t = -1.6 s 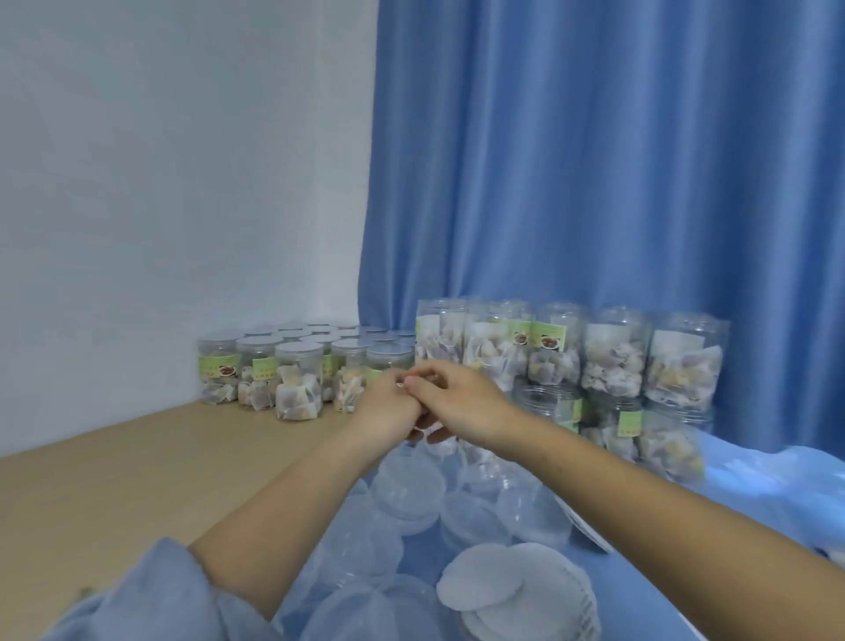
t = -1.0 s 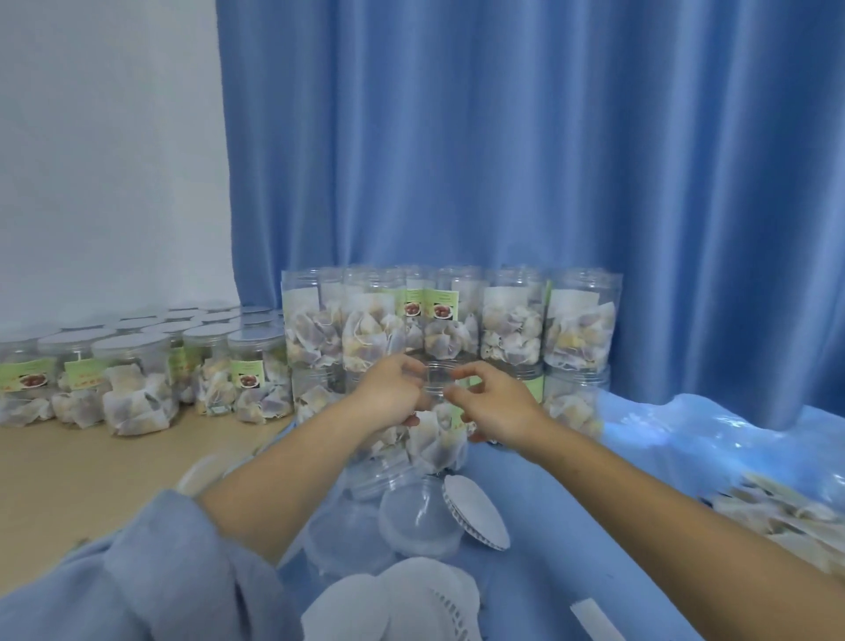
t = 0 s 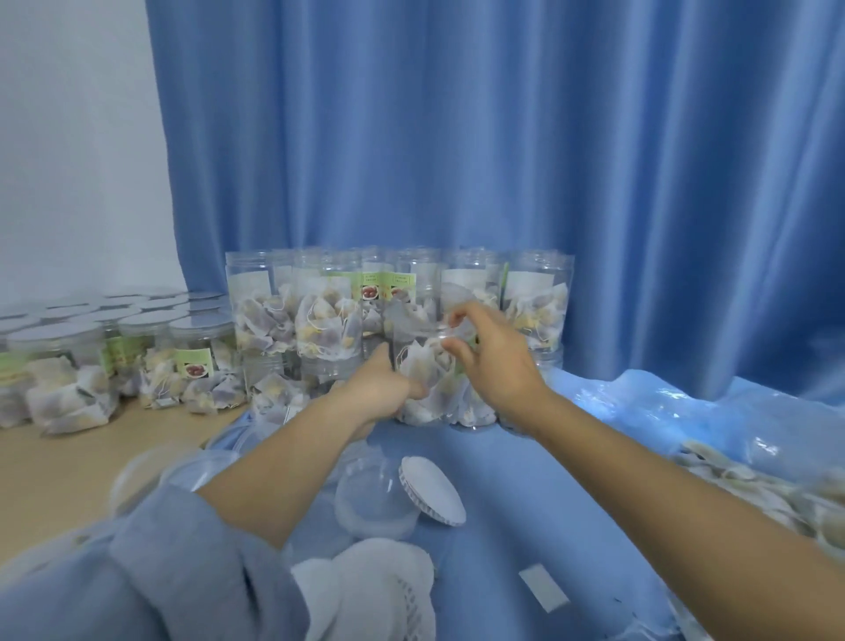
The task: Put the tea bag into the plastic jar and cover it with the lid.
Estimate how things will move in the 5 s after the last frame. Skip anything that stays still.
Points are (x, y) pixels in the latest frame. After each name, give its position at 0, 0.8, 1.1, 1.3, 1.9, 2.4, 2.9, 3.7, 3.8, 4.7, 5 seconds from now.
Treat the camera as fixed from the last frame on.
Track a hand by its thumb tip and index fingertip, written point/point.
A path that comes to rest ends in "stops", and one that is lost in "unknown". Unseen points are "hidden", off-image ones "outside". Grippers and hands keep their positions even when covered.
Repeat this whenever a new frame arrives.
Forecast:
clear plastic jar with green label: (426, 366) (548, 620) (543, 602) (543, 598) (530, 592) (532, 580) stops
white tea bag: hidden hidden hidden outside (583, 587) (506, 535) stops
round printed seal liner: (433, 489) (433, 489) (433, 489) (433, 489) (433, 489) (433, 489) (421, 495) (401, 506) (376, 477) (335, 497) (313, 507)
clear plastic lid: (376, 498) (376, 498) (376, 498) (376, 498) (376, 498) (376, 498) (376, 498) (376, 498) (376, 498) (298, 474) (359, 522)
left hand: (430, 391)/(406, 349) (572, 596)/(461, 512) (571, 607)/(454, 520) (574, 613)/(455, 522) (555, 621)/(465, 564) (510, 626)/(453, 571) (365, 577)/(349, 545) (351, 578)/(324, 556) (336, 575)/(308, 562) (243, 580)/(221, 572) (287, 511)/(329, 503)
right hand: (447, 339)/(448, 323) (566, 561)/(564, 529) (612, 596)/(595, 503) outside (600, 553)/(609, 564) (549, 476)/(541, 472) (399, 493)/(398, 485) (398, 483)/(398, 460) (404, 479)/(363, 435) (271, 496)/(287, 486) (330, 563)/(333, 527)

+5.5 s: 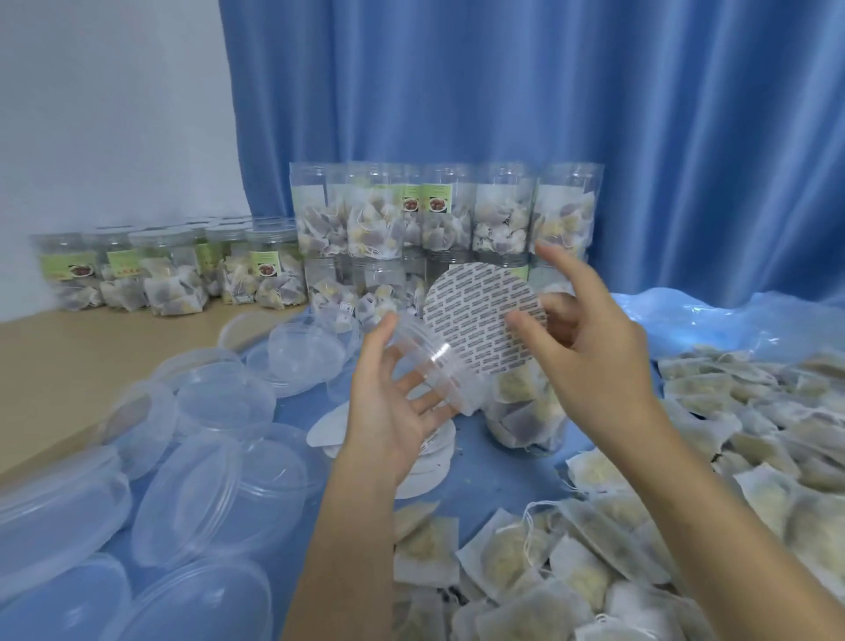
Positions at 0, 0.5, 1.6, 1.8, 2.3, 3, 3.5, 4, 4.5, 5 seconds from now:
clear plastic jar with green label: (526, 390) (526, 390) (526, 390) (543, 378) (538, 311) (455, 340) (447, 348) (451, 348) (452, 348) (467, 356)
white tea bag: (515, 382) (515, 382) (515, 382) (514, 357) hidden hidden hidden hidden hidden hidden
round printed seal liner: (482, 319) (460, 353) (613, 277) (626, 317) (627, 335) (548, 341) (541, 346) (548, 353) (543, 353) (555, 365)
clear plastic lid: (437, 362) (455, 358) (580, 285) (585, 321) (584, 336) (511, 341) (518, 344) (534, 348) (529, 347) (537, 357)
left hand: (403, 314)/(436, 329) (427, 300)/(454, 319) (487, 322)/(498, 315) (586, 367)/(475, 321) (581, 363)/(505, 269) (497, 411)/(506, 274) (493, 416)/(503, 276) (496, 397)/(520, 272) (492, 396)/(524, 274) (505, 404)/(529, 287)
right hand: (504, 312)/(512, 249) (467, 326)/(447, 331) (560, 292)/(623, 244) (619, 261)/(647, 275) (679, 281)/(594, 308) (547, 407)/(539, 272) (541, 425)/(518, 294) (560, 330)/(536, 309) (562, 313)/(536, 365) (547, 335)/(539, 308)

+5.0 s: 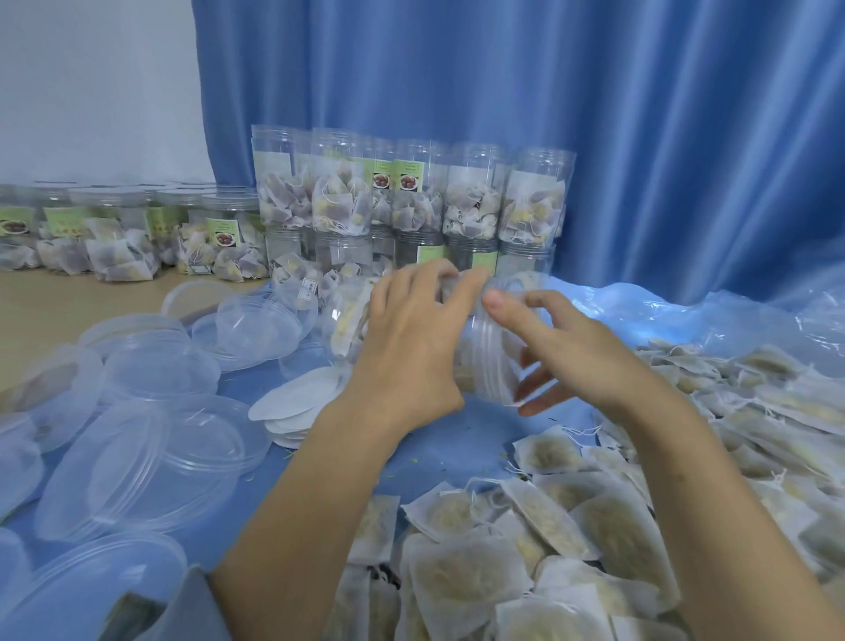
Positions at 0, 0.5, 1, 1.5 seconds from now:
clear plastic jar with green label: (416, 330) (444, 320) (441, 233) outside
round printed seal liner: (502, 341) (501, 296) (472, 156) outside
clear plastic lid: (496, 341) (497, 298) (470, 165) outside
left hand: (453, 382)/(484, 263) (488, 365)/(470, 251) (493, 278)/(420, 132) outside
right hand: (491, 307)/(494, 286) (455, 346)/(510, 234) (428, 222)/(491, 160) outside

